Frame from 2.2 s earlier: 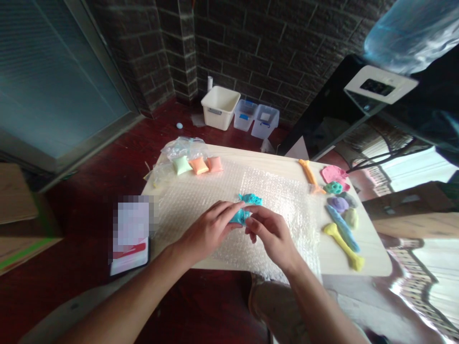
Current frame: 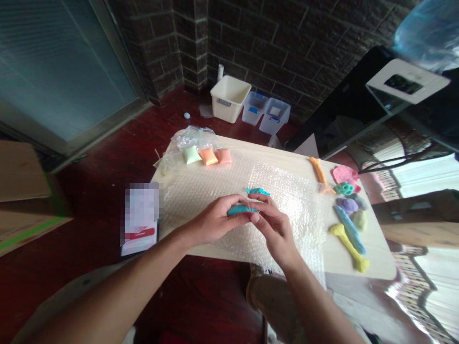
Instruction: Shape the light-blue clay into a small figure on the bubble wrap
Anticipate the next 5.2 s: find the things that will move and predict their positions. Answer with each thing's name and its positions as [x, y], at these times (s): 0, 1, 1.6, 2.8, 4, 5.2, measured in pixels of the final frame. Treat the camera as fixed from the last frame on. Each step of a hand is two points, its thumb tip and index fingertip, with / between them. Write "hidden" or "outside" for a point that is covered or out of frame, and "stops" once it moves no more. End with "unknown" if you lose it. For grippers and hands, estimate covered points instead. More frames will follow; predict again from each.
light-blue clay lump: [241, 210] [243, 220] [249, 218] [245, 214] [241, 217] [259, 209]
small clear plastic clay bag: [242, 209] [244, 218] [251, 216] [246, 214] [243, 215] [257, 206]
left hand: [257, 216]/[254, 214] [254, 231]/[250, 219] [252, 223]/[249, 215] [257, 217]/[256, 219] [247, 194]/[241, 222] [247, 205]/[241, 212]
right hand: [251, 215]/[245, 208] [248, 215]/[248, 215] [250, 214]/[248, 218] [255, 211]/[251, 210] [256, 214]/[247, 211] [271, 205]/[261, 204]

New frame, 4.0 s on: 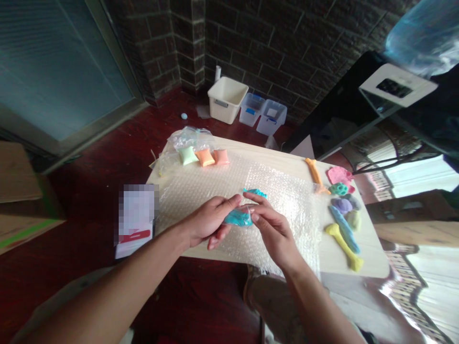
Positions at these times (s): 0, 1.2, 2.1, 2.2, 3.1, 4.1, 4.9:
light-blue clay lump: [238, 218] [256, 210] [260, 217] [262, 217] [252, 209] [245, 201] [260, 206]
small clear plastic clay bag: [240, 216] [254, 207] [257, 214] [258, 214] [250, 209] [241, 201] [258, 207]
left hand: [243, 195]/[238, 223] [244, 206]/[238, 213] [240, 207]/[247, 214] [240, 208]/[249, 212] [256, 211]/[259, 205] [250, 205]/[243, 188] [250, 212]/[266, 202]
right hand: [253, 215]/[244, 212] [267, 206]/[257, 205] [245, 218]/[248, 216] [246, 218]/[253, 217] [253, 220]/[250, 206] [252, 232]/[247, 203] [260, 210]/[258, 212]

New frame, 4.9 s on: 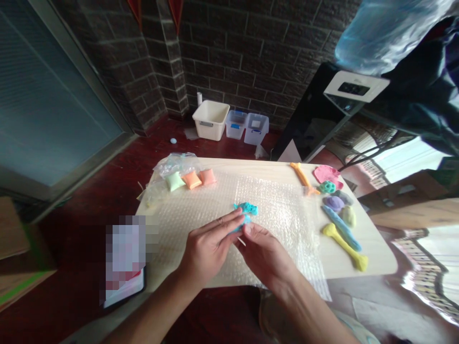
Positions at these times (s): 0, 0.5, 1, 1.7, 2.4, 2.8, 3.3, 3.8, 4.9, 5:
light-blue clay lump: [243, 223] [226, 226] [232, 234] [228, 239] [228, 249] [229, 239] [236, 225] [243, 226] [242, 229] [238, 223]
small clear plastic clay bag: [242, 224] [224, 226] [229, 234] [227, 237] [228, 248] [226, 239] [232, 224] [237, 225] [238, 233] [235, 229]
left hand: [236, 229]/[248, 217] [238, 230]/[237, 220] [239, 243]/[237, 233] [239, 249]/[235, 232] [230, 261]/[237, 245] [236, 253]/[235, 232] [225, 220]/[221, 224] [228, 230]/[228, 222] [238, 222]/[237, 240] [235, 221]/[236, 236]
right hand: [244, 227]/[243, 228] [242, 241]/[233, 221] [234, 245]/[228, 233] [243, 233]/[233, 233] [234, 261]/[228, 255] [235, 251]/[231, 244] [241, 236]/[240, 230] [241, 233]/[242, 221] [232, 240]/[239, 243] [230, 241]/[232, 234]

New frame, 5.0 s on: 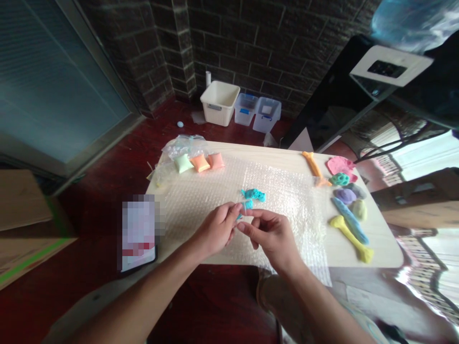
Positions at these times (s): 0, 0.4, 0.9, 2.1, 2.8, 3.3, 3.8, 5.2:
light-blue clay lump: [247, 207] [248, 218] [246, 210] [245, 217] [241, 218] [238, 220] hidden [245, 215]
left hand: [244, 205]/[244, 220] [247, 206]/[241, 222] [235, 202]/[231, 216] [239, 210]/[235, 210] [239, 205]/[237, 206] [236, 202]/[233, 204] unknown
right hand: [239, 224]/[241, 217] [248, 223]/[254, 230] [249, 210]/[258, 225] [250, 212]/[248, 218] [253, 208]/[252, 214] [253, 205]/[251, 211] [253, 227]/[251, 219] [245, 235]/[249, 240]

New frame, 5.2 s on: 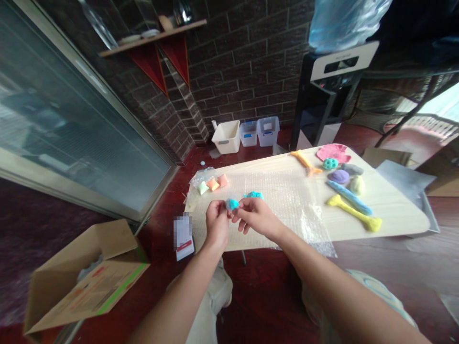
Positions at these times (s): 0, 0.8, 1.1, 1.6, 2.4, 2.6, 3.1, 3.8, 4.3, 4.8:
light-blue clay lump: [232, 204] [223, 213] [216, 218] [220, 225] [224, 211] [223, 208] [225, 213] [230, 209] [255, 180] [263, 191]
small clear plastic clay bag: [229, 204] [222, 215] [214, 219] [218, 225] [219, 211] [218, 208] [217, 212] [215, 205] [216, 207] [242, 199]
left hand: [229, 201]/[226, 206] [229, 216]/[227, 212] [225, 222]/[220, 214] [223, 231]/[217, 226] [213, 211]/[208, 213] [214, 206]/[209, 208] [216, 212]/[211, 212] [210, 202]/[203, 205] [218, 206]/[208, 203] [239, 206]/[234, 205]
right hand: [231, 213]/[235, 216] [231, 211]/[237, 220] [225, 216]/[219, 206] [228, 230]/[222, 223] [232, 218]/[234, 212] [230, 216]/[231, 210] [228, 221]/[226, 214] [231, 215]/[231, 213] [253, 187]/[256, 184] [249, 191]/[255, 196]

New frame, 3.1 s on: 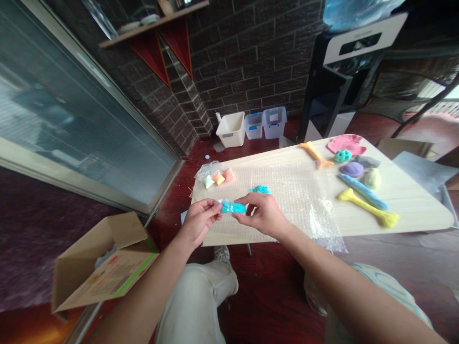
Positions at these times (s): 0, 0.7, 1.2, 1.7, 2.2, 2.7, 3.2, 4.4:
light-blue clay lump: [233, 207] [238, 203] [263, 174] [272, 185] [254, 189] [247, 187] [250, 191] [258, 183]
small clear plastic clay bag: [225, 206] [222, 200] [223, 202] [249, 193] [235, 194] [231, 196] [234, 207] hidden
left hand: [224, 206]/[219, 206] [217, 197]/[210, 200] [225, 200]/[215, 197] [246, 200]/[241, 199] [233, 194]/[234, 197] [230, 193]/[230, 194] [234, 195]/[237, 200] [193, 160]/[192, 160]
right hand: [236, 216]/[234, 209] [239, 209]/[239, 208] [262, 181]/[264, 178] [256, 186]/[263, 190] [239, 192]/[244, 196] [233, 190]/[237, 195] [235, 195]/[241, 198] [252, 183]/[255, 191]

